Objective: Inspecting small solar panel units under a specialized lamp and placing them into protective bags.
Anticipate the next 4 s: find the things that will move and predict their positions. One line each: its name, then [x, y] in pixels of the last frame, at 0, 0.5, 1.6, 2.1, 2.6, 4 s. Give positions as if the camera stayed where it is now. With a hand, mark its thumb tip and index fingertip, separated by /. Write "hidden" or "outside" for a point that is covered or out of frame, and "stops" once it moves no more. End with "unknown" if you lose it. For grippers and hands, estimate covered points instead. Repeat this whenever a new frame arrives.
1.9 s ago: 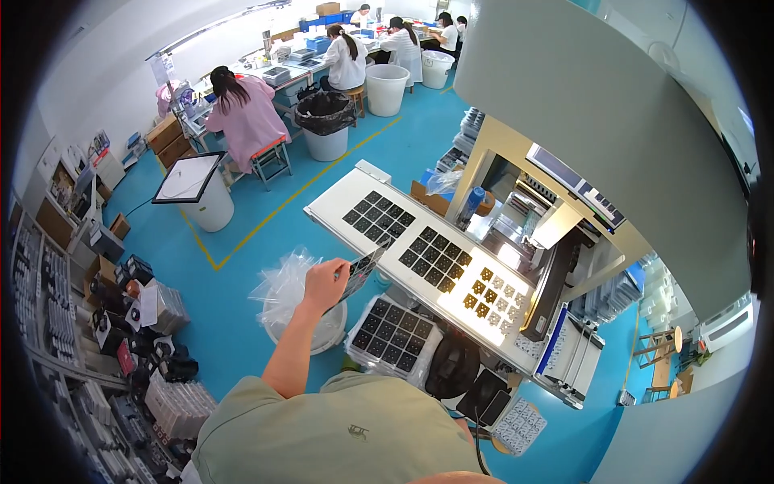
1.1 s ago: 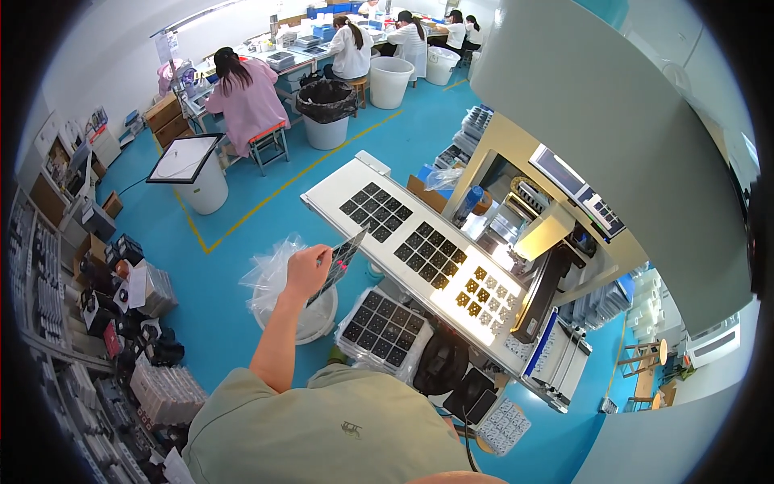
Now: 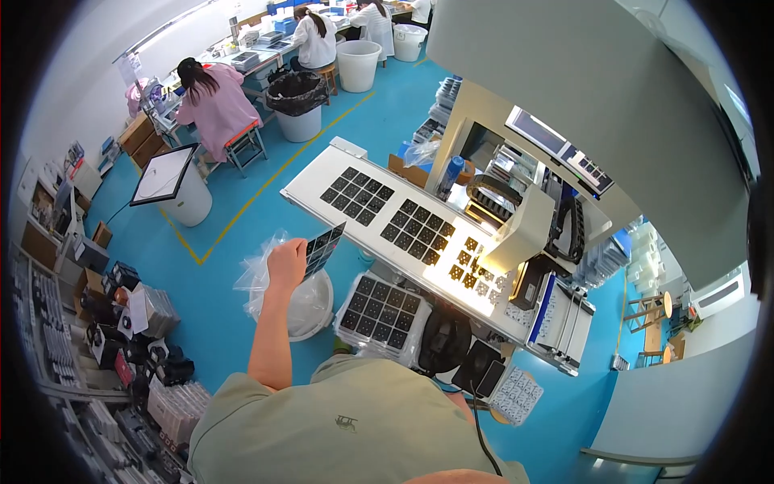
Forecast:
clear sheet of black square panels: [322, 250] [322, 256] [372, 274] [349, 269] [329, 265] [282, 202]
left hand: [304, 242]/[304, 245] [309, 246]/[308, 248] [353, 263]/[355, 260] [332, 253]/[332, 249] [313, 245]/[311, 241] [265, 191]/[266, 188]
right hand: [440, 393]/[441, 393] [437, 400]/[439, 401] [428, 403]/[428, 401] [430, 400]/[429, 402] [427, 407]/[429, 405] [438, 404]/[438, 409]

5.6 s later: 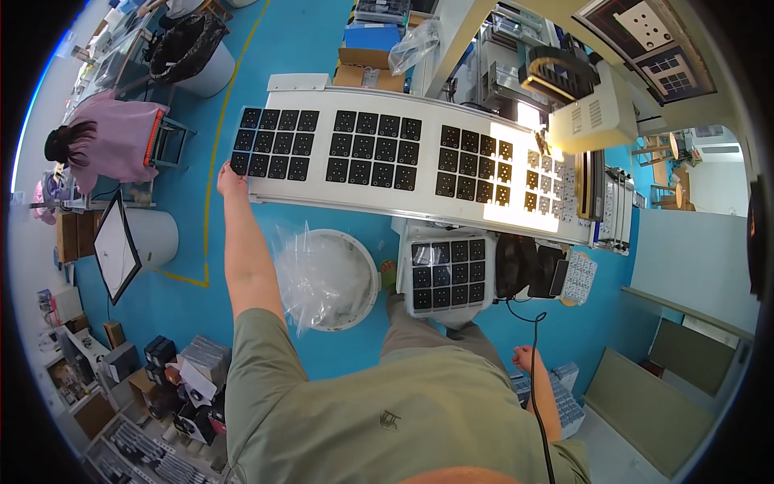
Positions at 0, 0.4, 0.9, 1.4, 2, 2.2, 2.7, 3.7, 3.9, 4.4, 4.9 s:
left hand: [226, 165]/[228, 159] [230, 167]/[233, 160] [228, 168]/[233, 172] [278, 200]/[263, 199] [429, 309]/[419, 314] [397, 331]/[388, 341] [436, 316]/[424, 315] [423, 323]/[412, 323] [422, 322]/[411, 322] [422, 314]/[411, 313] [419, 316]/[408, 316]
right hand: [516, 349]/[515, 351] [515, 347]/[515, 351] [515, 347]/[514, 353] [504, 338]/[506, 341] [517, 320]/[516, 326] [518, 320]/[516, 327] [504, 316]/[502, 323] [512, 317]/[511, 324] [507, 313]/[506, 319] [504, 328]/[504, 329] [504, 318]/[505, 323]

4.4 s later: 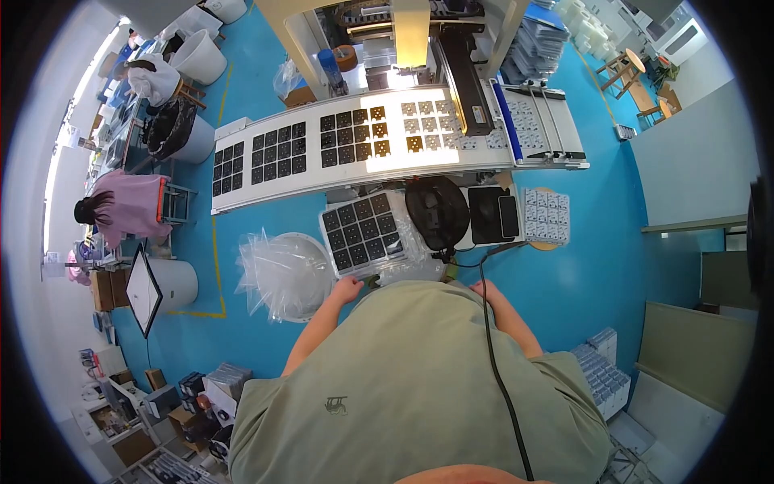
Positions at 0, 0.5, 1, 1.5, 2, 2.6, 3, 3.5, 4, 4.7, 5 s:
clear sheet of white patterned panels: [520, 122] [520, 122] [520, 122] [520, 122] [520, 122] [520, 122] [520, 122] [526, 125] [551, 119] [618, 186] [566, 208]
left hand: [363, 283]/[357, 286] [362, 286]/[356, 289] [360, 289]/[353, 292] [361, 286]/[354, 290] [359, 287]/[353, 290] [351, 295]/[345, 300] [368, 317]/[360, 322] [369, 325]/[360, 328] [375, 311]/[366, 315] [377, 305]/[370, 310] [382, 307]/[374, 311]
right hand: [469, 289]/[473, 292] [463, 277]/[470, 283] [461, 281]/[468, 286] [464, 280]/[470, 287] [463, 279]/[470, 284] [548, 169]/[548, 170] [556, 136]/[561, 136] [556, 141]/[559, 142] [576, 135]/[577, 134] [613, 199]/[612, 202] [589, 221]/[585, 225]

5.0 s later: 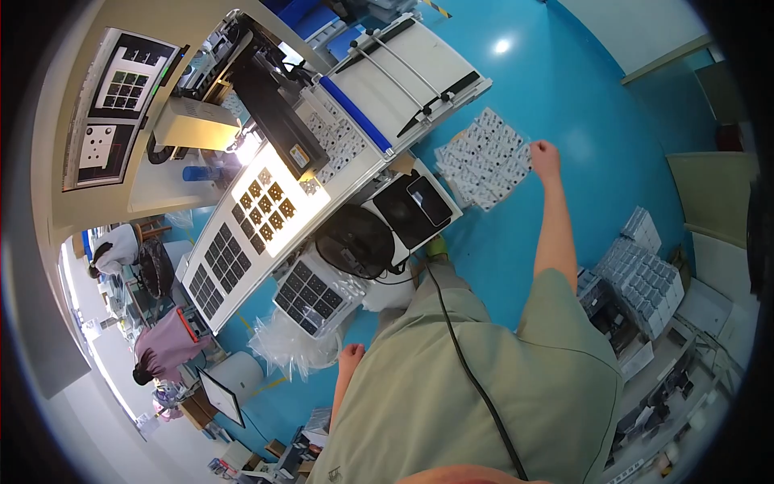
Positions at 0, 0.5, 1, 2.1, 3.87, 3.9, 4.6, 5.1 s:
left hand: [361, 345]/[359, 349] [362, 356]/[360, 360] [359, 354]/[357, 358] [354, 338]/[353, 339] [344, 325]/[344, 327] [345, 325]/[345, 327] [344, 335]/[345, 337] [345, 335]/[346, 337]
right hand: [534, 144]/[532, 149] [518, 164]/[518, 163] [521, 169]/[525, 169] [456, 241]/[459, 245] [426, 279]/[435, 277] stops

